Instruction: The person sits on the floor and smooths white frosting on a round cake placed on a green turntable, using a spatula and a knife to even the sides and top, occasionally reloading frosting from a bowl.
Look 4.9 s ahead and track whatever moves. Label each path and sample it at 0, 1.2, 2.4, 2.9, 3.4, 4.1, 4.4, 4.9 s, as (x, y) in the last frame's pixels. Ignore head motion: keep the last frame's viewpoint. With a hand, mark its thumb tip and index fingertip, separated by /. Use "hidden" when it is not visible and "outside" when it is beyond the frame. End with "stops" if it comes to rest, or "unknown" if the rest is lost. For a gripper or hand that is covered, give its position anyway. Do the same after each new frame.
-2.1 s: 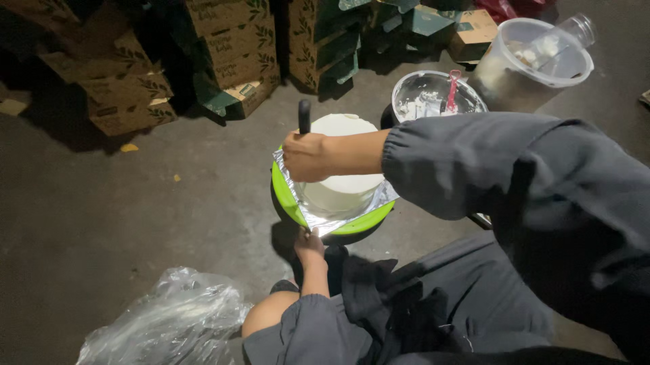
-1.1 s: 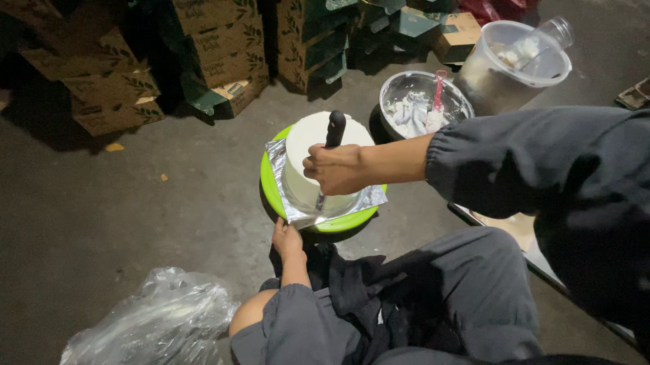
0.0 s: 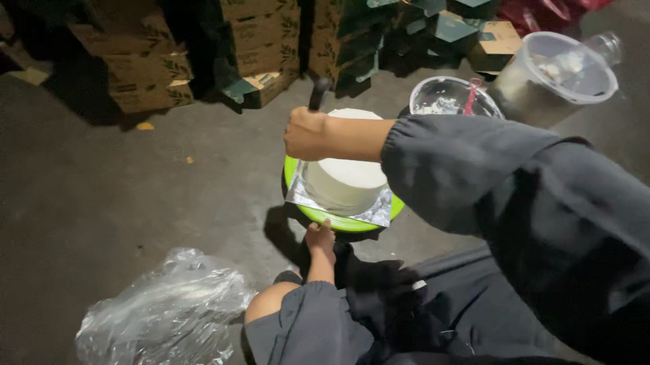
black-handled icing spatula: (310, 127) (324, 137) (349, 172) (301, 140) (292, 104) (314, 130) (326, 141) (348, 155)
round white cake on foil board: (347, 161) (353, 151) (341, 156) (342, 156) (339, 157) (344, 148) (349, 145) (349, 144)
left hand: (328, 212)/(330, 217) (327, 202)/(325, 202) (296, 201)/(286, 191) (307, 205)/(310, 212) (339, 219)/(328, 213) (332, 211)/(312, 204) (326, 205)/(310, 196) (310, 199)/(289, 193)
right hand: (297, 151)/(302, 144) (326, 159)/(330, 152) (360, 185)/(363, 176) (314, 144)/(318, 137) (285, 134)/(291, 128) (314, 146)/(317, 140) (332, 159)/(334, 149) (361, 165)/(364, 156)

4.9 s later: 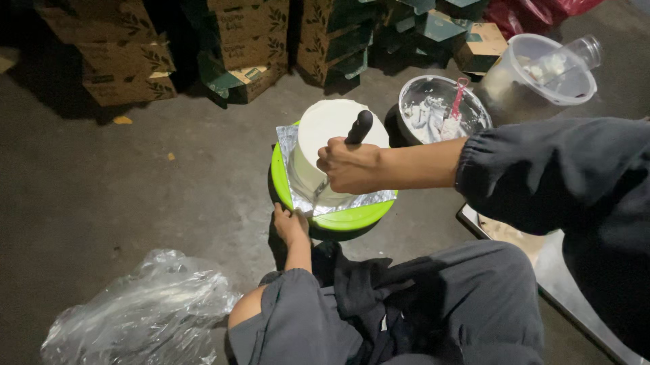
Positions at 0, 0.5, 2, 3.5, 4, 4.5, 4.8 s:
black-handled icing spatula: (339, 162) (370, 159) (309, 162) (383, 150) (279, 149) (300, 165) (314, 169)
green turntable: (334, 176) (329, 181) (319, 187) (307, 195) (313, 191) stops
round white cake on foil board: (338, 151) (333, 153) (321, 160) (317, 167) (324, 165) stops
left hand: (297, 207)/(275, 200) (278, 192)/(253, 186) (294, 217)/(283, 218) (246, 206)/(245, 212) (310, 234)/(308, 234) (302, 232)/(297, 233) (289, 226)/(283, 228)
right hand: (352, 173)/(356, 164) (386, 179)/(389, 171) (313, 181)/(315, 172) (374, 181)/(375, 176) (280, 169)/(284, 164) (300, 183)/(305, 172) (319, 188)/(324, 180)

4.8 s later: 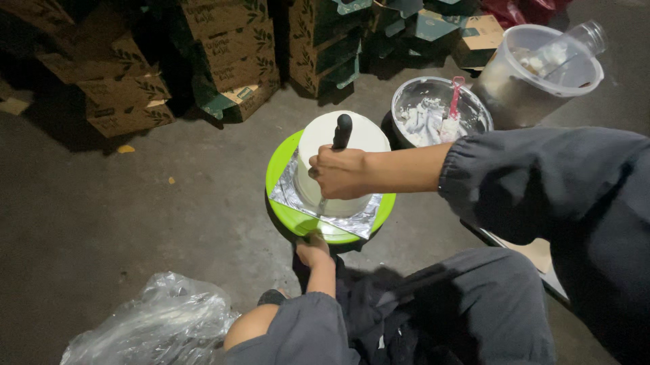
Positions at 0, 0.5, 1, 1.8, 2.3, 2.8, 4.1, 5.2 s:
black-handled icing spatula: (332, 165) (353, 176) (375, 175) (415, 132) (305, 158) (324, 175) (369, 191) (482, 152)
round white cake on foil board: (341, 162) (339, 165) (336, 171) (334, 173) (342, 171) (340, 171) (330, 173) (333, 179)
left hand: (311, 226)/(305, 229) (287, 220)/(277, 217) (269, 208)/(265, 201) (281, 219)/(285, 225) (325, 232)/(322, 234) (316, 231)/(312, 233) (273, 205)/(270, 202) (292, 162)/(271, 151)
right hand: (339, 184)/(343, 175) (362, 190)/(366, 181) (384, 199)/(386, 188) (411, 171)/(406, 166) (305, 179)/(307, 174) (326, 193)/(329, 186) (382, 202)/(383, 190) (492, 164)/(474, 151)

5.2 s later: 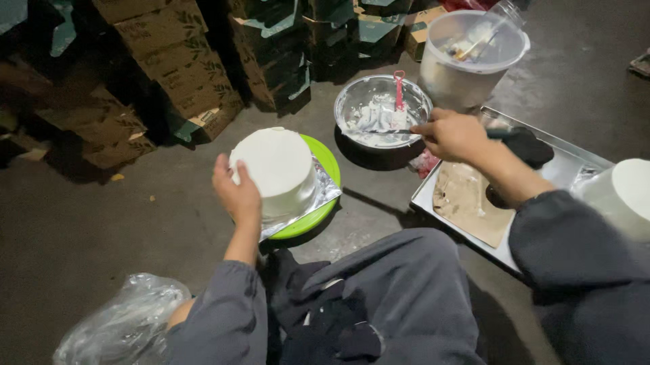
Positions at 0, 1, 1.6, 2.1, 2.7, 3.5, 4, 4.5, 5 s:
black-handled icing spatula: (416, 131) (404, 157) (427, 197) (453, 178) (273, 146) (213, 143) (225, 150) (250, 160) (267, 169)
green turntable: (287, 187) (287, 187) (287, 187) (287, 187) (269, 189) (273, 188) (277, 188) stops
round white cake on foil board: (274, 172) (274, 172) (274, 172) (278, 172) (257, 172) (264, 167) (266, 167) (269, 167) (272, 167)
left hand: (241, 164)/(224, 158) (355, 164)/(383, 163) (354, 163)/(381, 162) (325, 214)/(337, 214) (297, 218)/(302, 222) (298, 229)/(300, 228) (297, 230)/(301, 225) (286, 226)/(289, 222) (275, 220)/(278, 216)
right hand: (427, 140)/(410, 131) (408, 172)/(409, 154) (443, 227)/(441, 211) (462, 203)/(460, 187) (288, 144)/(274, 147) (215, 166)/(220, 160) (231, 172)/(234, 165) (255, 178)/(255, 168) (274, 181)/(277, 172)

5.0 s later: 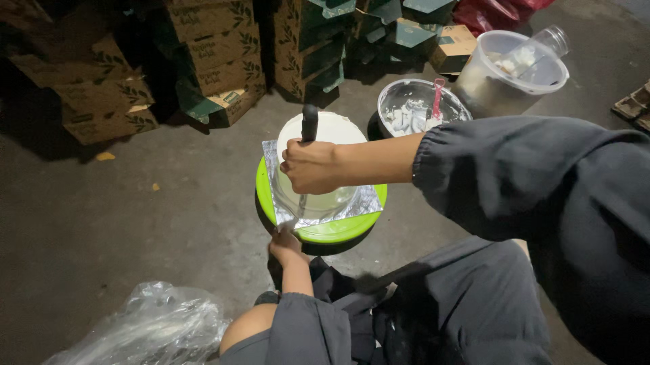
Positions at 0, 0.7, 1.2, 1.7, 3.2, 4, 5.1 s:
black-handled icing spatula: (306, 164) (338, 165) (364, 158) (433, 127) (366, 140) (418, 153) (434, 192)
round white cake on foil board: (321, 163) (317, 162) (314, 164) (315, 165) (316, 170) (306, 177) (317, 168)
left hand: (282, 220)/(283, 215) (264, 209)/(265, 206) (253, 197)/(255, 195) (250, 191)/(254, 190) (289, 228)/(289, 231) (280, 236)/(277, 238) (300, 233)/(293, 238)
right hand: (313, 179)/(316, 169) (346, 180)/(353, 172) (371, 176)/(379, 167) (436, 153)/(437, 149) (379, 157)/(376, 142) (408, 172)/(423, 160) (427, 201)/(435, 193)

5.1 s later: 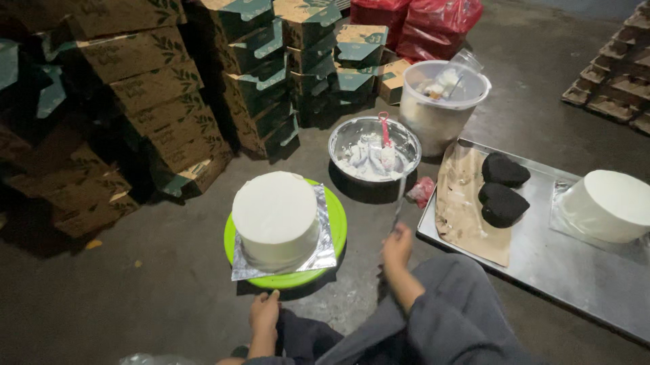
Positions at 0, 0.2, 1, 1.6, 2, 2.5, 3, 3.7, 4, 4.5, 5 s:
black-handled icing spatula: (397, 216) (415, 205) (396, 224) (348, 205) (365, 196) (423, 190) (465, 200) (324, 185) (320, 186) (319, 196) (313, 203)
left hand: (278, 282)/(274, 287) (248, 277)/(227, 274) (203, 316)/(154, 315) (200, 315)/(155, 315) unknown
right hand: (392, 226)/(399, 216) (415, 206)/(415, 198) (394, 230)/(396, 221) (347, 207)/(346, 201) (368, 192)/(364, 186) (436, 205)/(425, 193) (480, 217)/(467, 205) (344, 205)/(336, 187) (340, 208)/(331, 190) (339, 216)/(330, 198) (339, 224)/(326, 209)

